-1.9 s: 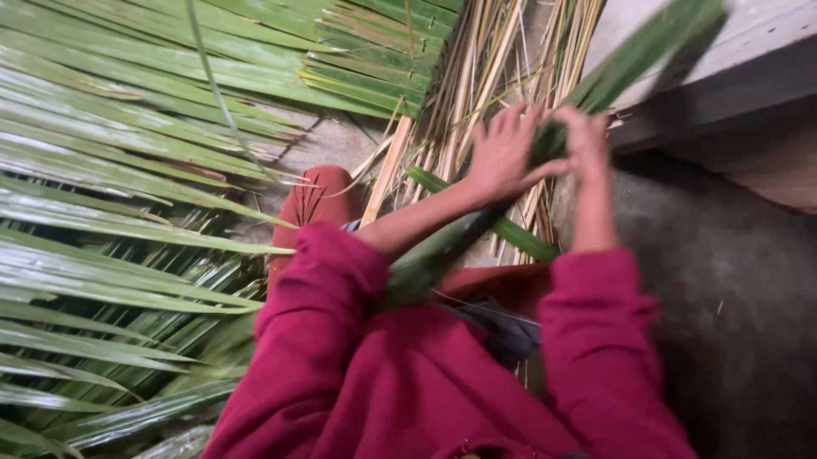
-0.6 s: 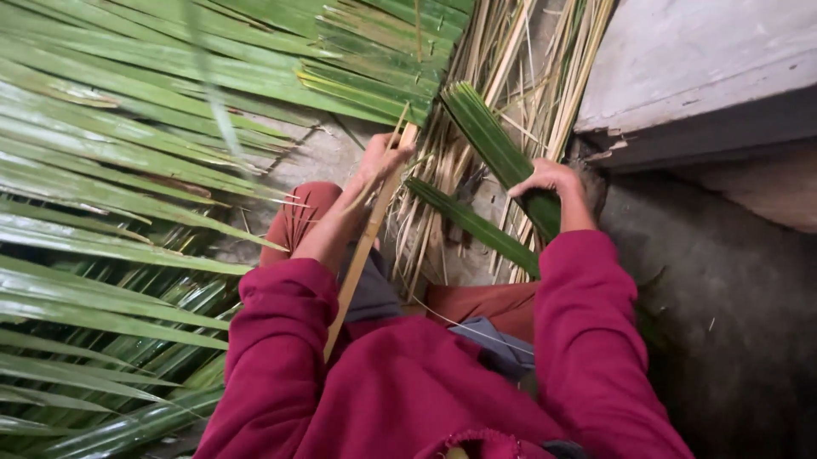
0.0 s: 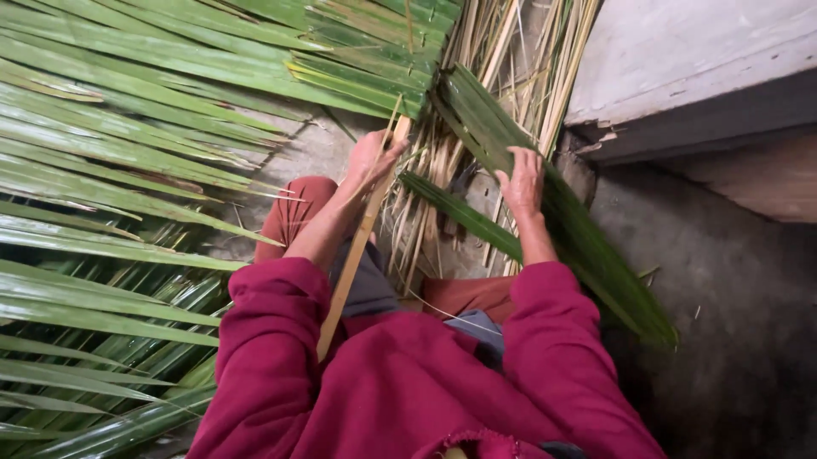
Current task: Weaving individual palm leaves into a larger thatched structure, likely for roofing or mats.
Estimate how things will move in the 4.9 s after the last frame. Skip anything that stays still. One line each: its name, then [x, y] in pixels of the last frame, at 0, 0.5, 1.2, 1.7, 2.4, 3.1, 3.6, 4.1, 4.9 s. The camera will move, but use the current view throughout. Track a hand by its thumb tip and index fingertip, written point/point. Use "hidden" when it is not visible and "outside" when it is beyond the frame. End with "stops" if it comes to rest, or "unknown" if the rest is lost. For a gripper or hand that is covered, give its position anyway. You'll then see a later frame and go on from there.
long green palm leaf: hidden hidden [528, 207] [524, 199] [526, 205] [570, 200] [548, 164] [535, 135] [510, 136]
palm thatch panel on bamboo slat: [377, 55] [377, 55] [377, 55] [377, 55] [377, 55] [377, 55] [377, 55] [404, 18] [411, 25]
left hand: [406, 143]/[393, 152] [444, 176]/[426, 177] [456, 175]/[438, 162] [467, 144]/[448, 134] [466, 147]/[462, 148] [460, 138]/[455, 147] [411, 123]/[405, 140] [408, 92]/[402, 105] [383, 86]/[375, 100]
right hand: [496, 175]/[508, 150] [510, 175]/[520, 159] [486, 178]/[502, 165] [497, 185]/[507, 168] [504, 157]/[506, 147] [501, 149]/[502, 141] [427, 192]/[440, 199] [377, 185]/[378, 167] [405, 148]/[407, 142]

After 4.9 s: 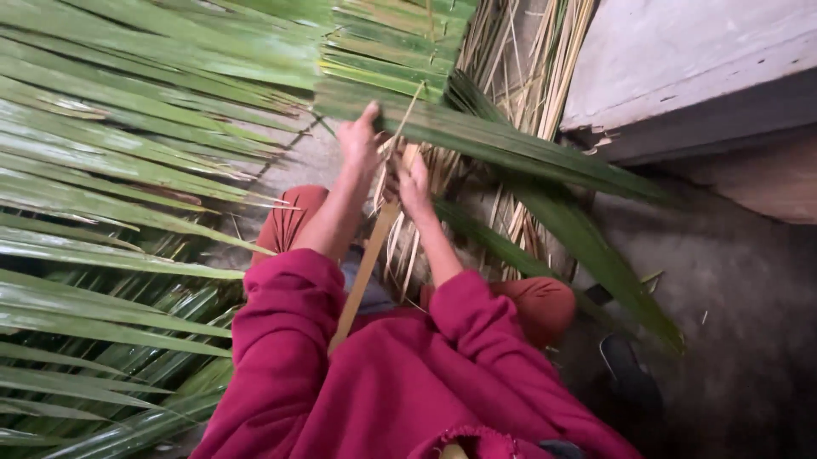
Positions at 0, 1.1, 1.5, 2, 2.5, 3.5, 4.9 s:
long green palm leaf: [498, 143] [462, 145] [462, 148] [460, 149] [464, 153] [468, 155] [396, 104]
palm thatch panel on bamboo slat: [393, 41] [366, 51] stops
left hand: [371, 99]/[364, 113] [343, 100]/[338, 115] [342, 100]/[336, 114] [342, 104]/[334, 113] [349, 101]/[342, 114] [394, 115]/[391, 130] [399, 111]/[396, 158]
right hand: [394, 160]/[396, 153] [435, 126]/[430, 111] [431, 126]/[428, 117] [425, 126]/[448, 129] [417, 125]/[434, 133] [415, 117]/[435, 127] [421, 100]/[427, 104]

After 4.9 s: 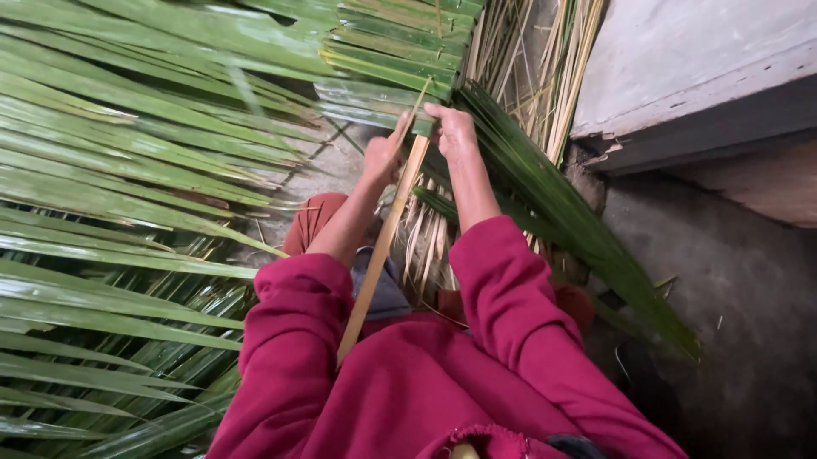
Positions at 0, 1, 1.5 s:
long green palm leaf: [402, 110] [364, 111] [344, 128]
left hand: [405, 116]/[403, 162] [352, 89]/[350, 100] [341, 106]/[338, 126]
right hand: [427, 105]/[433, 109] [422, 121]/[420, 123] [429, 121]/[433, 114]

